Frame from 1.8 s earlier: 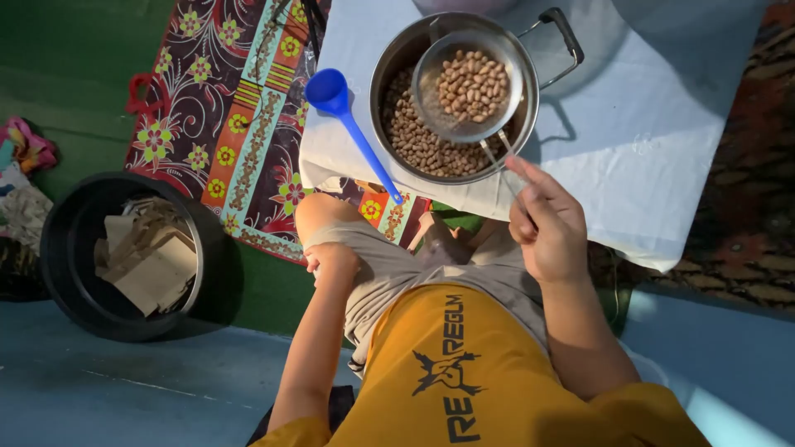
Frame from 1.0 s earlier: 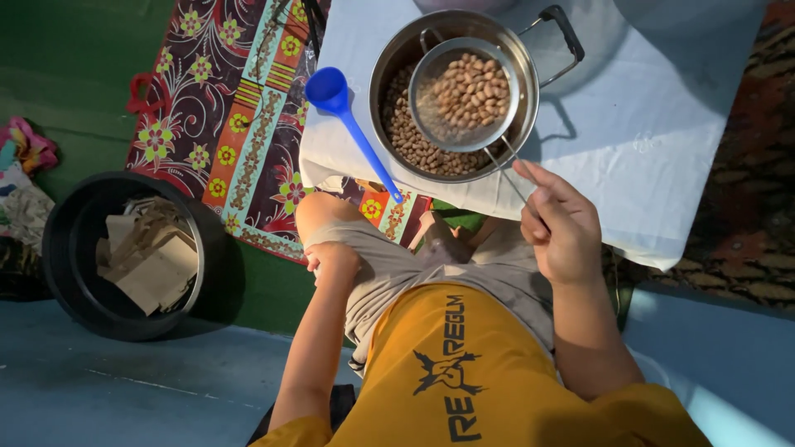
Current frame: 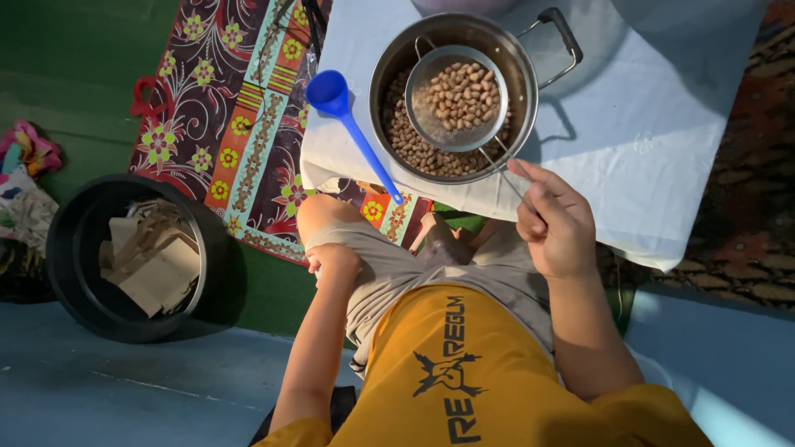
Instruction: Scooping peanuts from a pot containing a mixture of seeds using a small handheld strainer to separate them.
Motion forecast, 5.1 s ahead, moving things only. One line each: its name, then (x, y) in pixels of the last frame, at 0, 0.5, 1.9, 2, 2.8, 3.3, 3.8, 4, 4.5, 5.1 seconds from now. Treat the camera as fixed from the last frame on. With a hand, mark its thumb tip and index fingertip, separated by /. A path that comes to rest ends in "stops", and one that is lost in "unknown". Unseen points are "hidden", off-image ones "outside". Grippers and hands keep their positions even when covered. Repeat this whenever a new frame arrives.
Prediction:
small metal mesh strainer: (457, 99) (457, 95) (449, 102) (462, 91) (466, 86) (468, 85) (464, 86) (462, 86) (465, 84) (436, 109)
right hand: (534, 186)/(520, 162) (536, 183)/(520, 161) (533, 191)/(515, 164) (540, 188)/(519, 162) (534, 187)/(520, 160) (532, 186)/(518, 161) (528, 184)/(517, 153) (529, 184)/(517, 158) (528, 185)/(514, 158) (514, 194)/(499, 164)

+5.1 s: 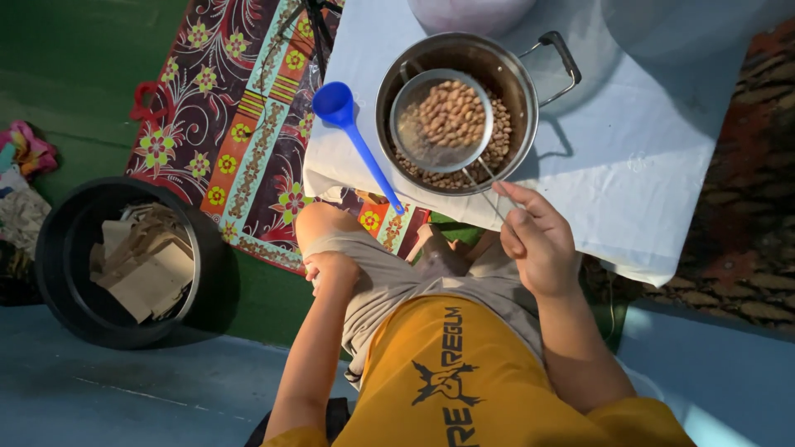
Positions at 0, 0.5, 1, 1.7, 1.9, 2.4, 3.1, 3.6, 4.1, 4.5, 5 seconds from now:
small metal mesh strainer: (442, 122) (442, 123) (444, 124) (435, 128) (453, 111) (462, 105) (473, 102) (464, 107) (469, 112) (461, 104) (442, 144)
left hand: (354, 282)/(332, 290) (353, 284)/(332, 291) (352, 281)/(332, 287) (351, 282)/(331, 288) (352, 280)/(332, 289) (349, 284)/(330, 291) (352, 281)/(332, 290) (352, 286)/(333, 287) (361, 278)/(356, 274) (456, 386)/(489, 374) unknown
right hand: (517, 206)/(501, 177) (518, 205)/(502, 175) (525, 204)/(508, 180) (523, 202)/(507, 181) (526, 197)/(511, 172) (531, 199)/(518, 173) (540, 196)/(525, 172) (537, 194)/(523, 172) (543, 198)/(530, 177) (532, 188)/(517, 168) (518, 205)/(505, 186)

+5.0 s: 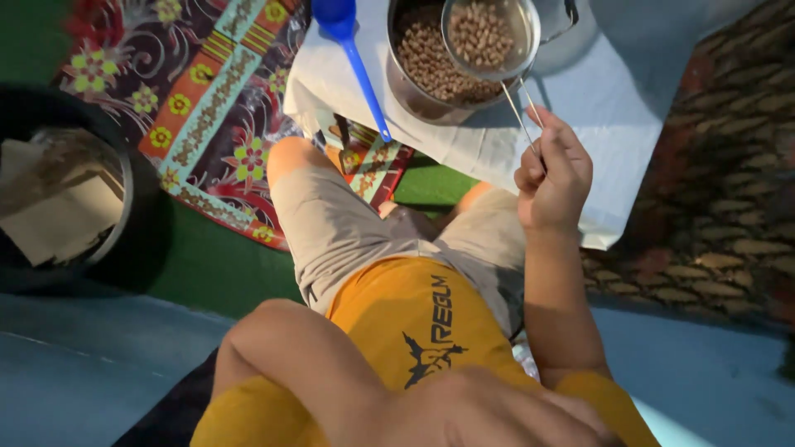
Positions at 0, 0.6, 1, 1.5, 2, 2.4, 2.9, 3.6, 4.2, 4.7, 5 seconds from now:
small metal mesh strainer: (491, 35) (535, 56) (539, 69) (502, 2) outside outside (534, 14) (506, 2) outside outside (503, 1)
right hand: (552, 126)/(538, 109) (581, 116)/(567, 90) (587, 127)/(572, 98) (565, 106)/(554, 83) (567, 74)/(555, 48) (544, 114)/(534, 88) (573, 135)/(560, 118) (562, 119)/(551, 102) (558, 124)/(548, 105) (558, 123)/(549, 106) (552, 123)/(540, 106)

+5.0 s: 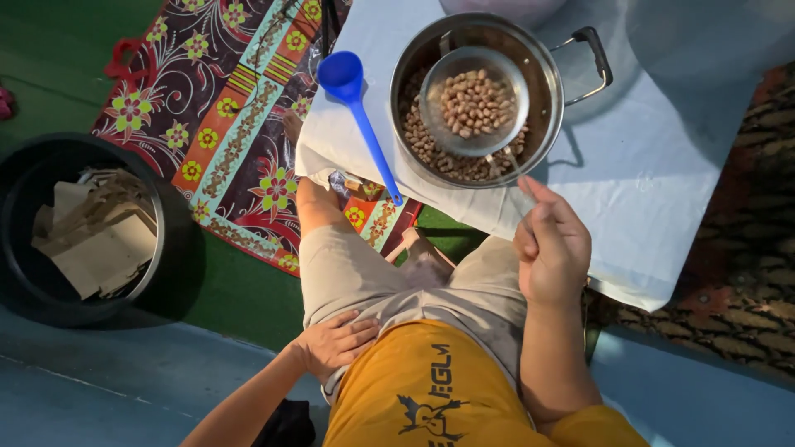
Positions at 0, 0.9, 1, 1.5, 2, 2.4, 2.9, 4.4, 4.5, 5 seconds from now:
small metal mesh strainer: (475, 102) (480, 97) (462, 110) (462, 112) (456, 116) (478, 102) (477, 102) (479, 99) (459, 110) (461, 112)

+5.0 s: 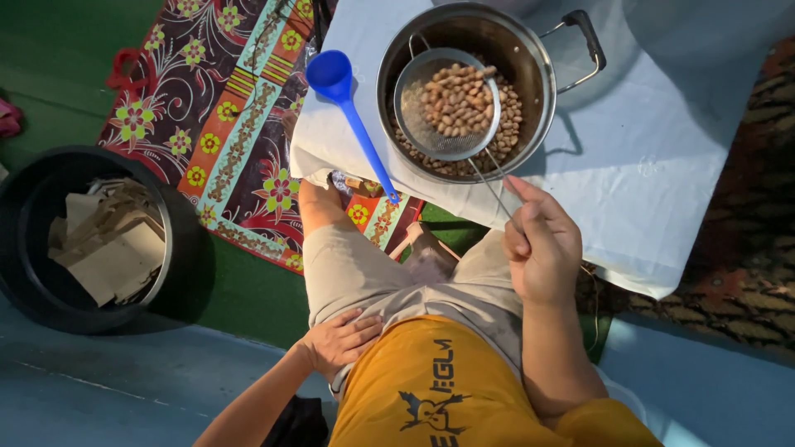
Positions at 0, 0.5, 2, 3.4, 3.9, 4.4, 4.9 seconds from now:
small metal mesh strainer: (447, 106) (508, 64) (466, 95) (455, 97) (473, 84) (467, 80) (476, 79)
left hand: (362, 362)/(381, 338) (359, 380)/(381, 339) (363, 375)/(381, 337) (360, 375)/(382, 336) (361, 364)/(381, 338) (361, 367)/(382, 337) (361, 372)/(381, 337)
right hand: (530, 204)/(516, 179) (539, 194)/(540, 161) (548, 178)/(535, 160) (546, 195)/(526, 176) (546, 196)/(532, 172) (516, 227)/(513, 179) (517, 215)/(495, 207)

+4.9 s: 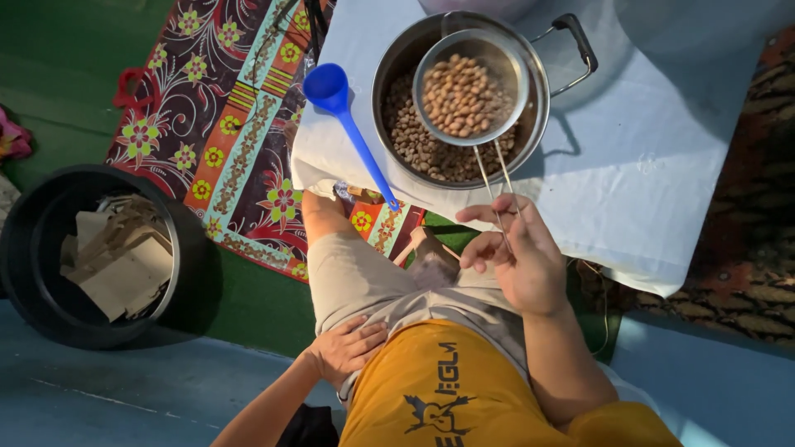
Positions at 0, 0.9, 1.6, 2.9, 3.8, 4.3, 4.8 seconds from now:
small metal mesh strainer: (471, 88) (494, 102) (469, 112) (468, 108) (456, 116) stops
right hand: (517, 220)/(495, 213) (517, 226)/(499, 197) (518, 220)/(517, 181) (519, 215)/(515, 181) (522, 215)/(506, 187) stops

